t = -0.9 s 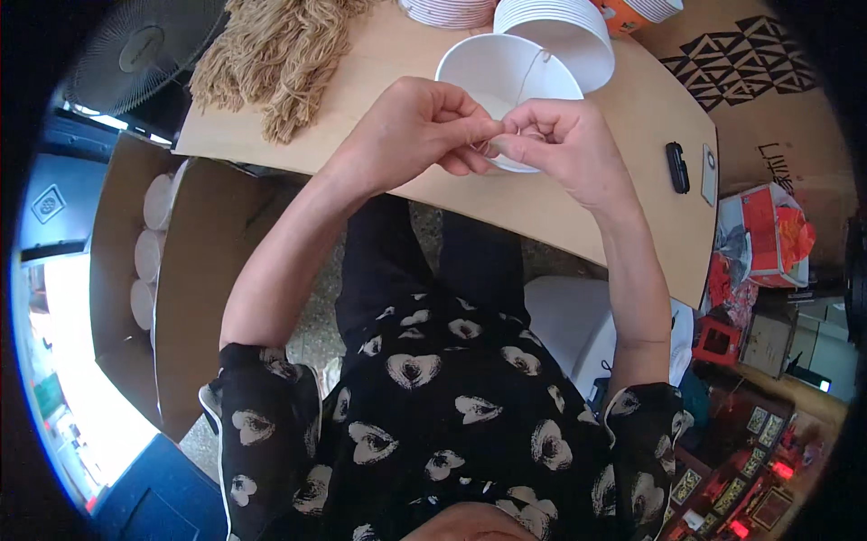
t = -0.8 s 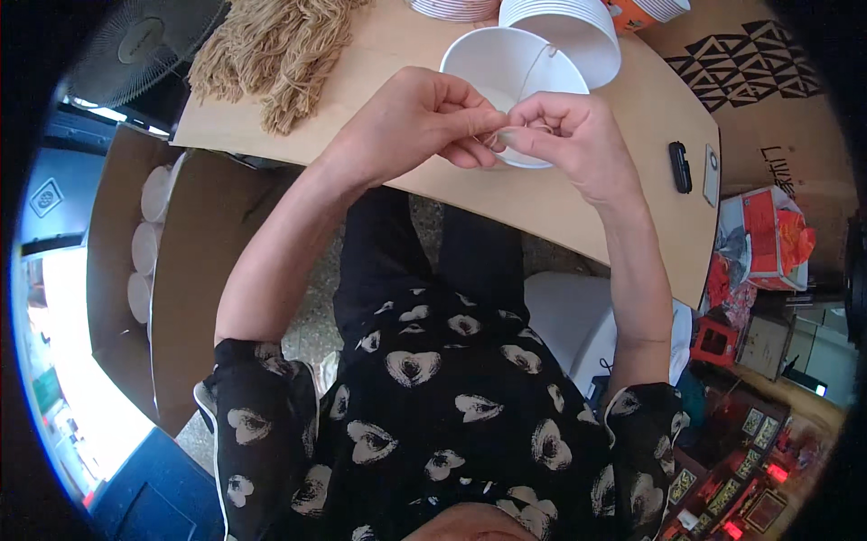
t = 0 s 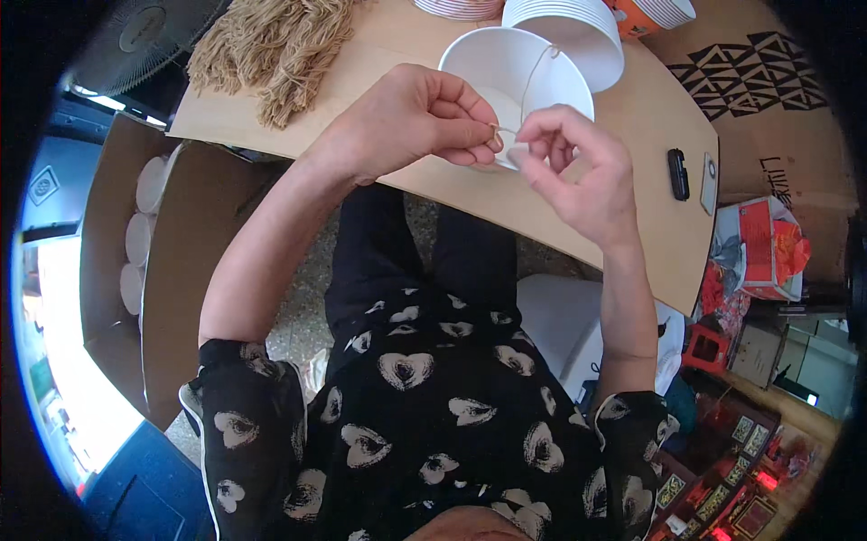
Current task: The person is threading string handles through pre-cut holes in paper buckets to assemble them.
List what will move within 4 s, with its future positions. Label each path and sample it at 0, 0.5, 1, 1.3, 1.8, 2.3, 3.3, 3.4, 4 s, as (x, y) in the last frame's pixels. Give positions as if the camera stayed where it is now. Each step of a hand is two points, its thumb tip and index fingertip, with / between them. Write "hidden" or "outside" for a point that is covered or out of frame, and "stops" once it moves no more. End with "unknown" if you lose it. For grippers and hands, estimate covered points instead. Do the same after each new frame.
white-lined paper bucket: (516, 84) (519, 84) (519, 84) (516, 84) (524, 87) (529, 86) (532, 93) stops
tan twine string handle: (522, 105) (517, 107) (520, 103) (519, 102) (532, 106) (548, 94) (544, 100) (546, 100) (553, 96)
left hand: (487, 133)/(491, 129) (498, 131)/(496, 128) (502, 129)/(499, 128) (496, 130)/(499, 129) (498, 142)/(497, 133) (499, 135)/(502, 130) (494, 148)/(490, 145) (495, 147)/(491, 144) (496, 146)/(496, 148)
right hand: (518, 151)/(523, 139) (511, 151)/(516, 139) (515, 134)/(511, 137) (516, 130)/(511, 136) (522, 128)/(508, 138) (523, 130)/(513, 126) (512, 147)/(513, 149) (512, 146)/(513, 148) (522, 145)/(518, 142)

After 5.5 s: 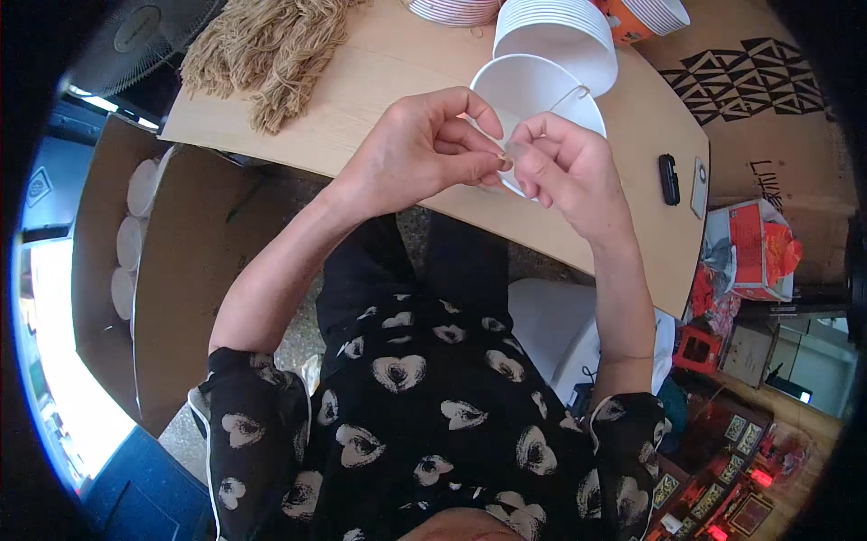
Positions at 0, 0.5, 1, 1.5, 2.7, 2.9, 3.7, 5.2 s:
white-lined paper bucket: (535, 105) (533, 105) (536, 106) (536, 102) (540, 108) (539, 109) (544, 119) (511, 114)
tan twine string handle: (551, 108) (550, 109) (551, 110) (557, 104) (553, 110) (542, 115) (549, 135) (591, 149)
left hand: (496, 160)/(494, 139) (497, 158)/(494, 138) (497, 158)/(502, 135) (498, 158)/(502, 137) (504, 150)/(503, 130) (505, 152)/(507, 131) (513, 157)/(511, 154) (443, 187)/(453, 166)
right hand: (518, 144)/(516, 156) (527, 133)/(523, 144) (519, 141)/(511, 145) (525, 134)/(514, 131) (531, 141)/(524, 137) (536, 135)/(535, 139) (546, 138)/(553, 151) (633, 138)/(638, 143)

